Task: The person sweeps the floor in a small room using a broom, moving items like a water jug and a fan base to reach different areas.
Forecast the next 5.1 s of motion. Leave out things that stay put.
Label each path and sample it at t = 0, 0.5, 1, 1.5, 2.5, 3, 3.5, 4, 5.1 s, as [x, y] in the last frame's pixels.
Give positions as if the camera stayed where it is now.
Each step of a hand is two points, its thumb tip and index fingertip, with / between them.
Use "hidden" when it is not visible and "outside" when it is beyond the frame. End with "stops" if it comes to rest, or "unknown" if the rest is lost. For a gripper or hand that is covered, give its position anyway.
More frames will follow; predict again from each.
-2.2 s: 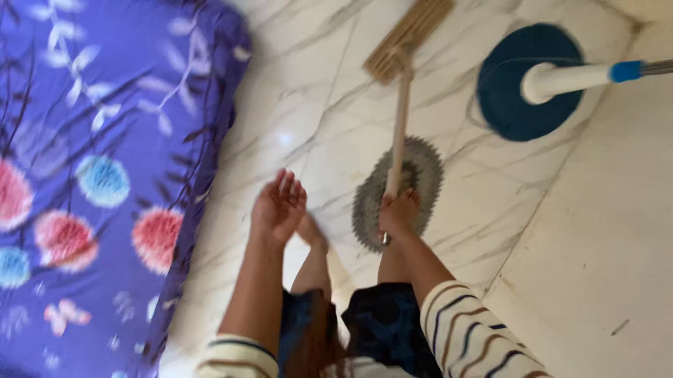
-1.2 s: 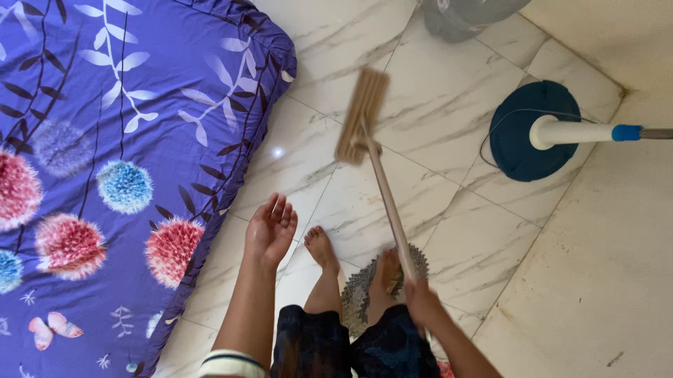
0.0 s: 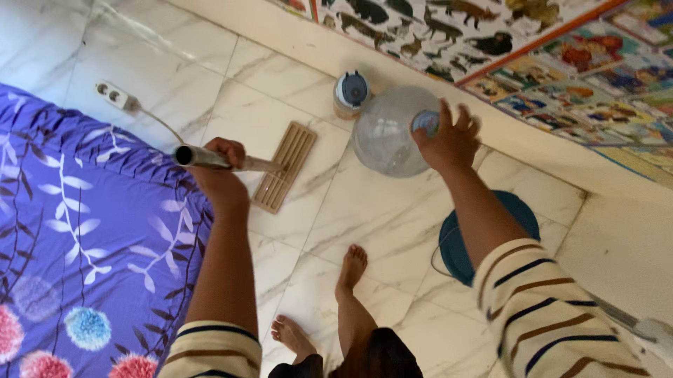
flat mop with metal handle: [258, 165] [230, 156] [183, 166] [136, 159] [133, 142] [151, 126] [148, 120] [145, 128] [128, 122]
large clear water jug: [397, 131] [393, 148] [314, 133] [176, 52] [143, 19] stops
drink bottle with blue lid: [350, 94] [350, 94] [350, 94] [350, 94] [350, 94] [352, 95] [351, 94] [336, 101] [226, 39]
left hand: [178, 149]/[229, 160] [116, 147]/[171, 150] [46, 176]/[87, 178] [55, 156]/[85, 162] [57, 127]/[80, 136] [21, 107]/[64, 108] [23, 92]/[61, 98] [19, 114]/[58, 114] [37, 107]/[75, 115]
right hand: [426, 129]/[452, 101] [394, 174]/[402, 143] [293, 111]/[312, 75] [155, 51]/[154, 10] [220, 44]/[214, 4] [359, 105]/[391, 76] [352, 100]/[387, 80] [330, 112]/[359, 92] [237, 75]/[248, 52]

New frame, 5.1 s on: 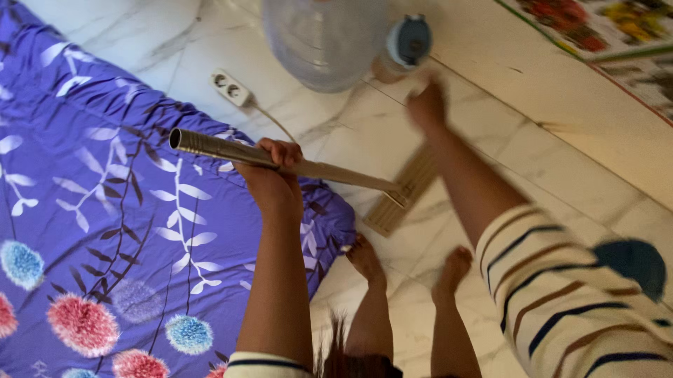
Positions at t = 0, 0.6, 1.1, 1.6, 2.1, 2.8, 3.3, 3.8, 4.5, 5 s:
flat mop with metal handle: [331, 173] [394, 213] [587, 186] outside outside [555, 198] [665, 224] outside [652, 211] outside
left hand: [230, 149]/[272, 161] [272, 298]/[395, 248] outside/[643, 300] outside outside [426, 175]/[435, 221] [526, 225]/[544, 246] [627, 261]/[652, 277] [523, 260]/[537, 282] [604, 255]/[603, 246]
right hand: [405, 93]/[425, 66] [368, 207]/[375, 180] [467, 184]/[468, 187] [605, 239]/[612, 227] [564, 233]/[588, 229] [415, 213]/[430, 202] [542, 243]/[555, 236] [631, 252]/[642, 260] [542, 222]/[542, 223] [602, 233]/[604, 236]

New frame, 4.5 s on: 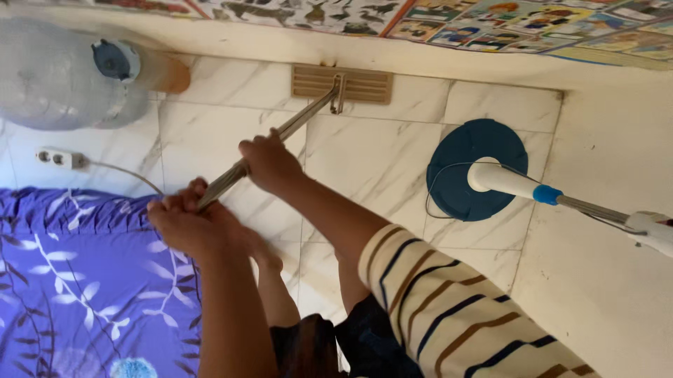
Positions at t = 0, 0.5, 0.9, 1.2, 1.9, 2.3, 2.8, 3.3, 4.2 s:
flat mop with metal handle: [305, 116] [431, 117] [508, 118] [423, 117] [487, 119] [476, 116] [516, 120] [390, 135] [342, 238]
left hand: [157, 205]/[174, 215] [345, 160]/[347, 152] [452, 138]/[471, 141] [324, 145]/[331, 137] [435, 155]/[446, 149] [427, 150]/[435, 145] [486, 163]/[488, 161] [274, 216]/[288, 211] [263, 348]/[271, 349]
right hand: [247, 162]/[251, 162] [374, 139]/[379, 140] [470, 137]/[474, 140] [376, 124]/[377, 126] [448, 148]/[455, 144] [438, 137]/[441, 138] [483, 158]/[484, 146] [350, 170]/[351, 162] [324, 253]/[325, 251]

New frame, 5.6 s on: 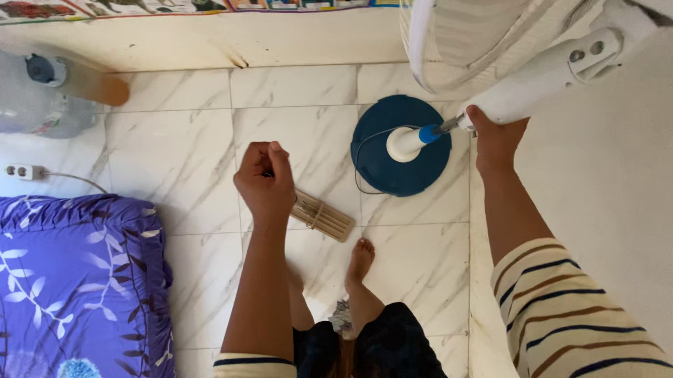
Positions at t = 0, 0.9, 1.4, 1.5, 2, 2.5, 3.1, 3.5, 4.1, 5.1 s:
flat mop with metal handle: [310, 212] [190, 228] [149, 244] [146, 246] [137, 255] [141, 246] [145, 236] [146, 229] [281, 167] [412, 53]
standing fan with blue base: [452, 125] [232, 91] [157, 119] [146, 125] [121, 124] [105, 139] [110, 135] [133, 147] stops
left hand: [277, 142]/[283, 158] [140, 211]/[151, 225] [117, 221]/[132, 233] [115, 222]/[130, 235] [114, 233]/[129, 242] [90, 228]/[107, 236] [76, 220]/[95, 227] [75, 204]/[96, 212] [215, 103]/[227, 124] [333, 51]/[342, 74]
right hand: [468, 111]/[510, 90] [215, 72]/[266, 58] [105, 110]/[147, 87] [79, 117]/[122, 91] [27, 132]/[50, 88] [12, 156]/outside [27, 157]/outside [165, 206]/[155, 185] [274, 187]/[278, 181] [361, 99]/[368, 97]

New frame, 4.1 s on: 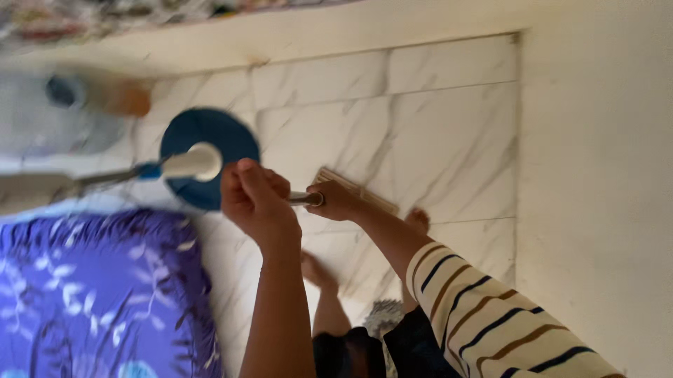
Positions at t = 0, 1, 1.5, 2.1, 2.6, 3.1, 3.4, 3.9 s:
flat mop with metal handle: [318, 198] [464, 54] [513, 44] [544, 61] [553, 119] [554, 178] [557, 211] [576, 266]
left hand: [247, 158]/[262, 177] [379, 84]/[391, 108] [462, 52]/[469, 80] outside/[598, 14] [647, 13]/[625, 47] [623, 125]/[600, 151] [609, 221]/[591, 239] [623, 325]/[599, 337]
right hand: [308, 209]/[311, 201] [399, 105]/[406, 102] [445, 92]/[450, 86] [483, 72]/[488, 66] [493, 124]/[497, 124] [484, 161]/[489, 162] [484, 192]/[490, 192] [521, 237]/[516, 247]

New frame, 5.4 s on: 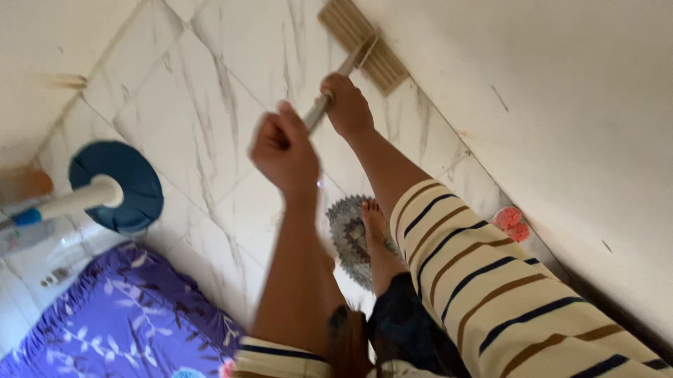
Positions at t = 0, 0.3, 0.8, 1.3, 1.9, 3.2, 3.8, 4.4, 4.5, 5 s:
flat mop with metal handle: [345, 71] [345, 88] [366, 97] [357, 95] [372, 119] [304, 143] [329, 184] [362, 221] [372, 224] [371, 203]
left hand: [293, 106]/[304, 133] [284, 137]/[292, 169] [335, 142]/[337, 145] [300, 138]/[302, 129] [269, 148]/[281, 147] [216, 195]/[227, 189] [309, 247]/[312, 231] [384, 266]/[381, 257] [399, 273]/[396, 265] [418, 292]/[414, 284]
right hand: [321, 99]/[326, 91] [318, 123]/[316, 120] [361, 140]/[339, 109] [318, 127]/[319, 139] [338, 127]/[338, 144] [289, 154]/[292, 160] [341, 219]/[338, 229] [419, 299]/[420, 269] [445, 307]/[440, 276] [437, 254]/[432, 235]

